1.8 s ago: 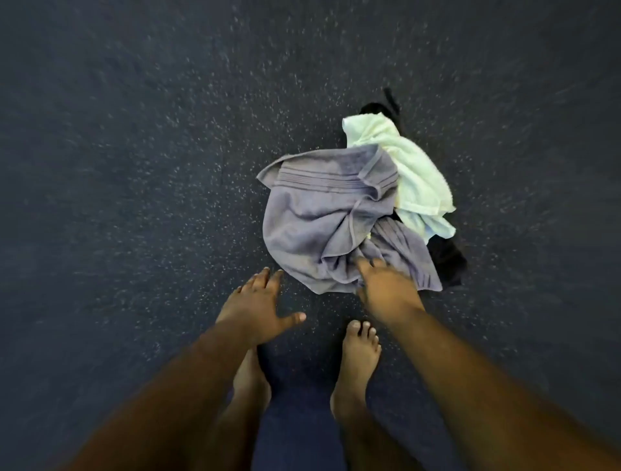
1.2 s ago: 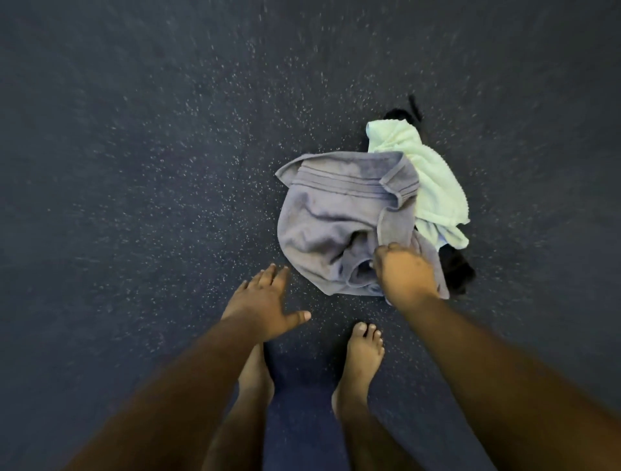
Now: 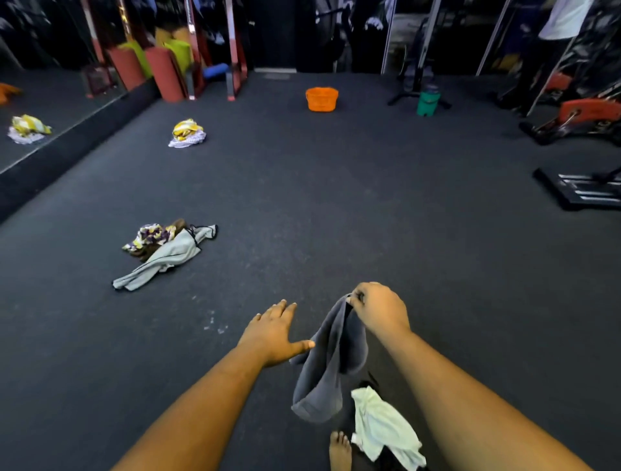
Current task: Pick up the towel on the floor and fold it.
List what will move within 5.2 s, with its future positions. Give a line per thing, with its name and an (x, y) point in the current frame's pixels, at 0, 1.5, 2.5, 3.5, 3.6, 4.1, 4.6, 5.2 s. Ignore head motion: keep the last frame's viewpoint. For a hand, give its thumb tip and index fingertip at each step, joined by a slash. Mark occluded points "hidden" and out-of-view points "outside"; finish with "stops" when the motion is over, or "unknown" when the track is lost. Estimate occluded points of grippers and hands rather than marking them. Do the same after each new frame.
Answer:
grey towel: (328, 359) (315, 133) (317, 75) (316, 49) (315, 44) (318, 39) (319, 30) (319, 21)
left hand: (313, 339)/(293, 297) (300, 109)/(290, 96) (300, 58)/(294, 50) (301, 35)/(296, 30) (301, 31)/(296, 26) (308, 26)/(303, 21) (310, 24)/(306, 19) (316, 9)/(317, 10)
right hand: (352, 293)/(356, 302) (327, 95)/(330, 100) (324, 49)/(325, 51) (319, 31)/(320, 33) (320, 28)/(320, 30) (322, 23)/(323, 25) (320, 17)/(321, 18) (322, 16)/(325, 14)

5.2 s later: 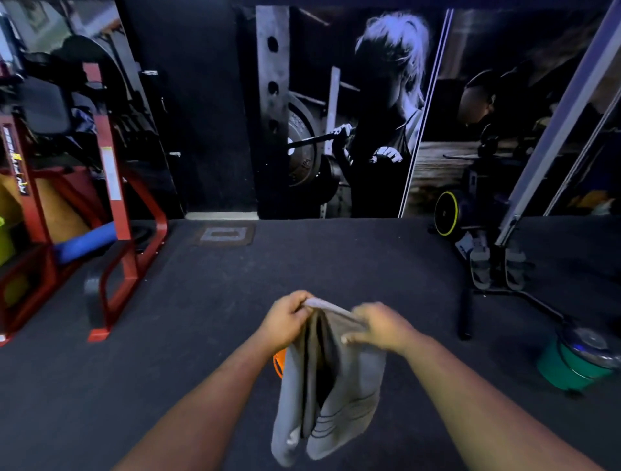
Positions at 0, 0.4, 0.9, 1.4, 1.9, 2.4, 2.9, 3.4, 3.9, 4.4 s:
grey towel: (330, 379) (302, 339) (317, 319) (312, 305) (306, 314) (277, 302) (295, 294) (299, 303) (284, 309) (310, 310)
left hand: (308, 308)/(315, 309) (250, 297)/(253, 300) (318, 268)/(317, 272) (318, 251)/(310, 252) (290, 232)/(297, 234) (294, 240)/(292, 251) (290, 232)/(290, 235) (256, 227)/(257, 234) (250, 251)/(249, 262) (295, 261)/(295, 267)
right hand: (342, 340)/(358, 333) (369, 312)/(384, 313) (307, 254)/(320, 249) (335, 281)/(326, 275) (338, 289)/(345, 276) (334, 274)/(334, 259) (328, 277)/(328, 277) (333, 292)/(351, 293) (343, 278)/(344, 267) (315, 278)/(311, 274)

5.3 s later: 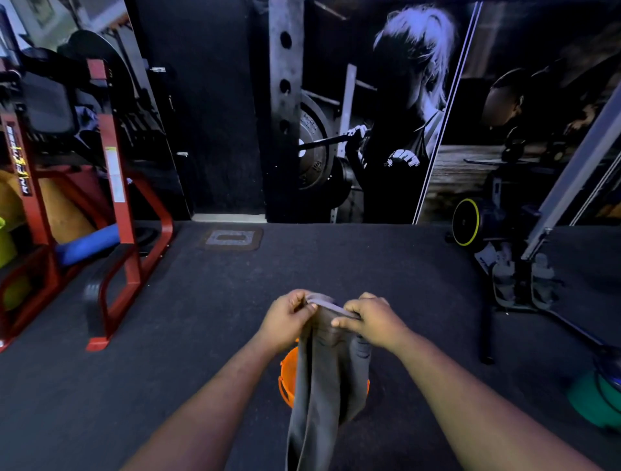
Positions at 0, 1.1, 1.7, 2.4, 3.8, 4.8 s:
grey towel: (325, 374) (322, 349) (335, 332) (327, 328) (324, 339) (326, 335)
left hand: (311, 305)/(318, 303) (293, 297)/(300, 281) (316, 265)/(325, 267) (334, 302)/(333, 294) (296, 274)/(298, 285) (291, 276)/(289, 277)
right hand: (334, 322)/(357, 327) (365, 275)/(373, 279) (354, 279)/(353, 272) (362, 292)/(355, 300) (371, 278)/(367, 280) (376, 293)/(390, 274)

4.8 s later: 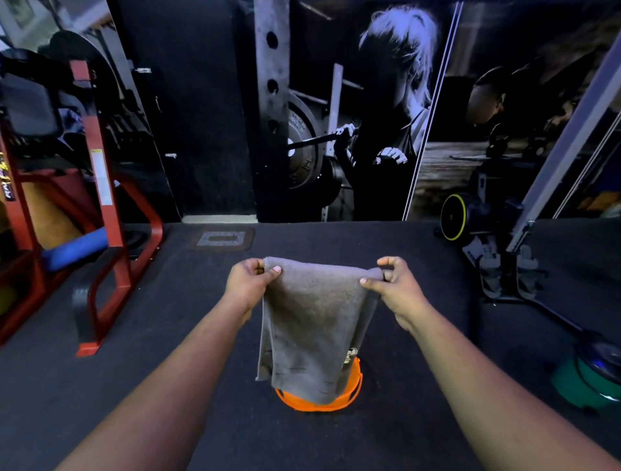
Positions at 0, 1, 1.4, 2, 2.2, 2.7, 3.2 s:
grey towel: (314, 325) (313, 331) (328, 297) (330, 336) (312, 324) (315, 327) (323, 319)
left hand: (279, 270)/(278, 270) (277, 280)/(272, 275) (285, 218)/(286, 228) (292, 271)/(297, 270) (277, 271)/(282, 273) (281, 273)/(274, 281) (292, 313)/(293, 285)
right hand: (362, 283)/(376, 264) (371, 279)/(368, 274) (357, 278)/(365, 265) (358, 290)/(351, 296) (355, 292)/(350, 296) (351, 293)/(365, 268) (358, 315)/(354, 292)

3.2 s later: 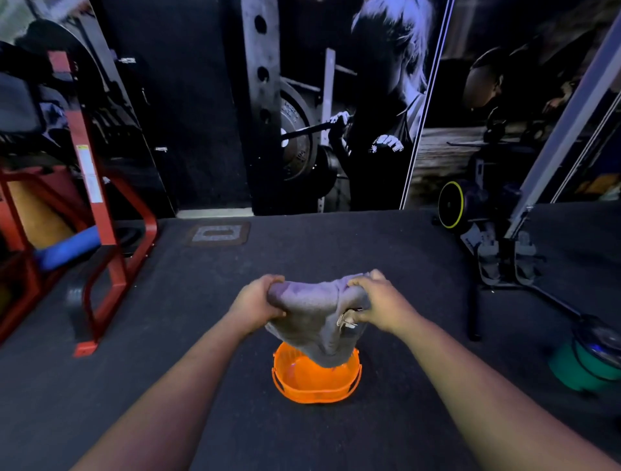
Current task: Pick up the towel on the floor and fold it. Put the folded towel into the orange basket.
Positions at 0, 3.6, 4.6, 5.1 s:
grey towel: (318, 319) (311, 330) hidden hidden
left hand: (285, 314)/(285, 285) (315, 339)/(296, 339) outside unknown
right hand: (353, 314)/(349, 290) (316, 342)/(328, 338) outside unknown

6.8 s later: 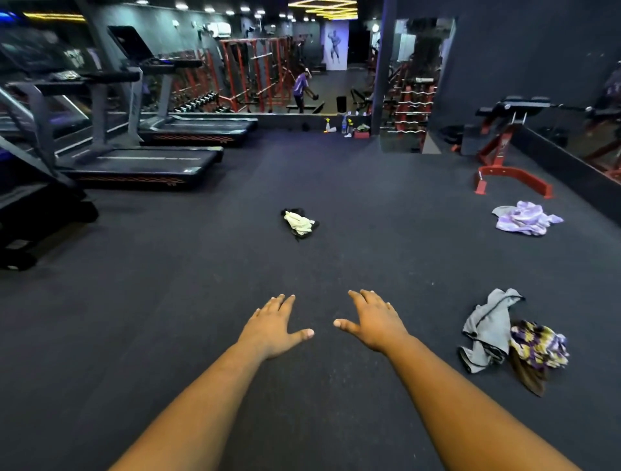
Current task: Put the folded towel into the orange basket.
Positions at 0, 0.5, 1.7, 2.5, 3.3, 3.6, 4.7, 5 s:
pale green towel: (299, 222) (299, 222) (299, 222) (299, 222) (299, 222) (296, 222) (295, 216) (297, 189)
left hand: (314, 325)/(291, 289) (325, 239)/(305, 220) (302, 163)/(291, 157) (284, 157)/(276, 158) (289, 207)/(285, 208) (288, 218)/(285, 218) (287, 215)/(283, 216) (287, 184)/(284, 185)
right hand: (336, 315)/(353, 285) (340, 232)/(349, 216) (311, 160)/(317, 156) (293, 156)/(300, 158) (300, 209)/(304, 211) (301, 221)/(304, 222) (300, 216)/(301, 218) (301, 187)/(303, 189)

